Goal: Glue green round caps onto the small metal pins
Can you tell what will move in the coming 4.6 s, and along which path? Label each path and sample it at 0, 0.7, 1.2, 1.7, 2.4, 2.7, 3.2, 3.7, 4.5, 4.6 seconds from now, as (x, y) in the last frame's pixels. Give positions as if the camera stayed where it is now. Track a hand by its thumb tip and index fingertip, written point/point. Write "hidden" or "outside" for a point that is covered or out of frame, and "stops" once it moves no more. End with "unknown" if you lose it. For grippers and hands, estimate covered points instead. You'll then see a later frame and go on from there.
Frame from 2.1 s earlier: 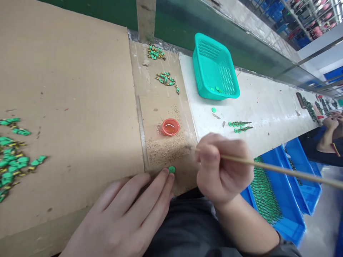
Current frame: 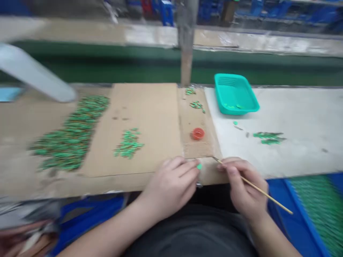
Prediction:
wooden glue brush: (252, 186) (243, 186) (231, 200) (244, 185) (237, 153) (236, 149) (235, 156) (230, 154) (216, 152) (217, 152)
small green and gold pin: hidden (90, 118) (158, 173) (201, 188) (197, 162) (199, 162) (200, 162) (201, 164) hidden hidden
left hand: (194, 179)/(200, 176) (105, 116)/(96, 116) (157, 170)/(157, 157) (189, 185)/(198, 178) (194, 162)/(198, 162) (196, 161)/(202, 162) (196, 164)/(203, 163) (196, 165)/(203, 165) (197, 165)/(201, 165) (196, 165)/(200, 165)
right hand: (227, 166)/(220, 171) (223, 168)/(217, 168) (202, 184)/(198, 184) (207, 193)/(215, 181) (233, 157)/(232, 150) (227, 156)/(231, 152) (225, 161)/(225, 165) (214, 162)/(213, 170) (202, 162)/(200, 165) (203, 161)/(199, 164)

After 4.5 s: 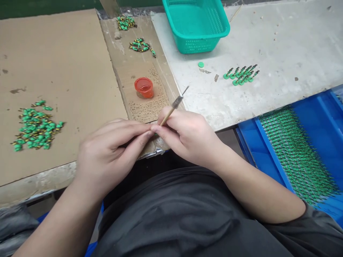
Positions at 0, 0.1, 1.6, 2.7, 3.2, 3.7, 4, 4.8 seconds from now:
wooden glue brush: (171, 109) (171, 108) (165, 92) (173, 110) (165, 110) (213, 95) (211, 97) (240, 133)
green round cap: hidden hidden (157, 132) (157, 134) (157, 133) (158, 132) (153, 141) (208, 98)
small green and gold pin: hidden hidden (154, 132) hidden hidden (153, 132) (145, 135) (213, 89)
left hand: (149, 132)/(155, 132) (148, 133)/(155, 132) (152, 133)/(153, 134) (151, 133)/(153, 135) (149, 133)/(152, 137) (154, 134)/(155, 132) (137, 129)/(144, 135) (218, 84)/(207, 93)
right hand: (150, 126)/(153, 132) (151, 126)/(151, 131) (148, 122)/(152, 128) (152, 127)/(154, 133) (149, 124)/(158, 135) (179, 106)/(187, 116) (179, 109)/(185, 118) (222, 137)/(220, 146)

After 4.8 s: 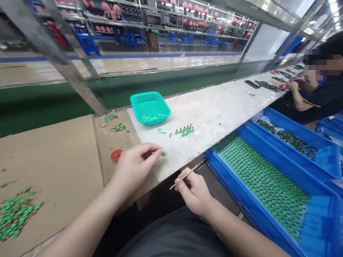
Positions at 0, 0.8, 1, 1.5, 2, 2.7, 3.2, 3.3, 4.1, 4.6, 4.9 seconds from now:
wooden glue brush: (188, 173) (204, 172) (203, 178) (171, 187) (148, 162) (127, 139) (118, 145) (118, 145) (127, 161) (114, 185) (117, 187)
green round cap: (160, 129) hidden hidden hidden (119, 191) (120, 188) (131, 191) (130, 190) (134, 190) stops
left hand: (161, 150)/(161, 153) (164, 132)/(158, 129) (167, 137)/(161, 133) (124, 192)/(130, 194) (118, 193)/(120, 194) (114, 209)/(123, 200) (123, 219)/(128, 204) (123, 219)/(128, 204) (123, 224)/(131, 204) (117, 229)/(131, 208) (119, 227)/(131, 205)
right hand: (175, 181)/(176, 188) (195, 175)/(195, 184) (191, 181)/(188, 190) (166, 202)/(172, 161) (146, 158)/(136, 167) (115, 146)/(114, 150) (104, 153)/(110, 162) (104, 153)/(111, 161) (114, 168)/(116, 174) (108, 189)/(106, 191) (107, 191)/(110, 196)

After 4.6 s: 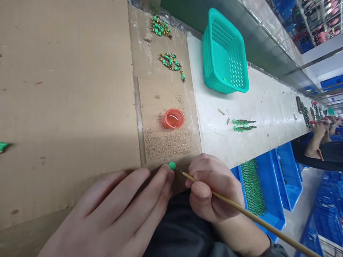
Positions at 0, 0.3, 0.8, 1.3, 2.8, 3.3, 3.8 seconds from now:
wooden glue brush: (252, 216) (244, 213) (243, 211) (233, 89) (270, 218) (248, 199) (270, 193)
left hand: (148, 211)/(170, 192) (150, 210)/(173, 190) (152, 209)/(169, 189) (151, 204)/(171, 188) unknown
right hand: (195, 190)/(186, 189) (188, 188)/(183, 194) (184, 191)/(182, 195) (185, 93)/(191, 124) (209, 178)/(201, 187) (194, 176)/(190, 188) (226, 176)/(217, 176)

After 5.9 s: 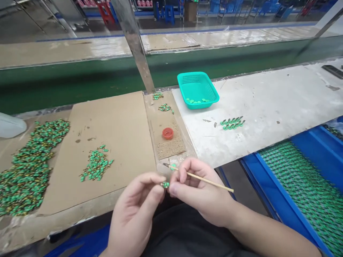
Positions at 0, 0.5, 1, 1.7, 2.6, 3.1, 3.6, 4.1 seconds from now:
wooden glue brush: (199, 178) (204, 141) (204, 148) (191, 156) (192, 140) (184, 146) (199, 141) (210, 152)
green round cap: (173, 166) (173, 166) (174, 165) hidden (176, 165) (175, 167) (175, 166) (171, 185)
small green and gold pin: (165, 185) (170, 165) (173, 164) hidden (175, 166) (175, 166) (174, 166) (168, 177)
left hand: (164, 185)/(163, 185) (166, 165)/(170, 166) (172, 166)/(175, 166) (170, 167)/(173, 166) (172, 167)/(173, 167) (172, 167)/(174, 166) (171, 166)/(173, 166) (173, 170)/(167, 174)
right hand: (158, 206)/(180, 185) (197, 151)/(198, 147) (193, 154)/(192, 159) (175, 164)/(177, 171) (175, 156)/(182, 167) (173, 160)/(174, 167) (182, 152)/(186, 159) (193, 160)/(196, 167)

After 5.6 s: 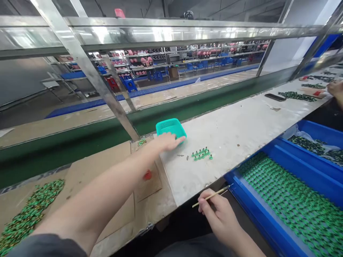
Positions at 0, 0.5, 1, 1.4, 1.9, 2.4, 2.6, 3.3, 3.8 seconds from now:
wooden glue brush: (213, 195) (207, 190) (208, 194) (215, 198) (208, 200) (188, 226) (173, 202) (164, 169) (155, 161)
handful of green round caps: hidden (174, 137) (175, 160) (173, 164) stops
left hand: (182, 141)/(177, 136) (182, 138)/(178, 135) (189, 164)/(184, 159) (173, 151)/(168, 152) (170, 172)/(163, 173) (151, 210)/(156, 211) (146, 209)/(152, 205) (144, 214)/(148, 209) (146, 228)/(153, 219)
right hand: (201, 197)/(200, 208) (196, 192)/(196, 203) (196, 199)/(196, 208) (202, 201)/(202, 211) (196, 205)/(196, 215) (182, 222)/(173, 202) (167, 205)/(161, 204) (153, 169)/(154, 174) (143, 171)/(147, 177)

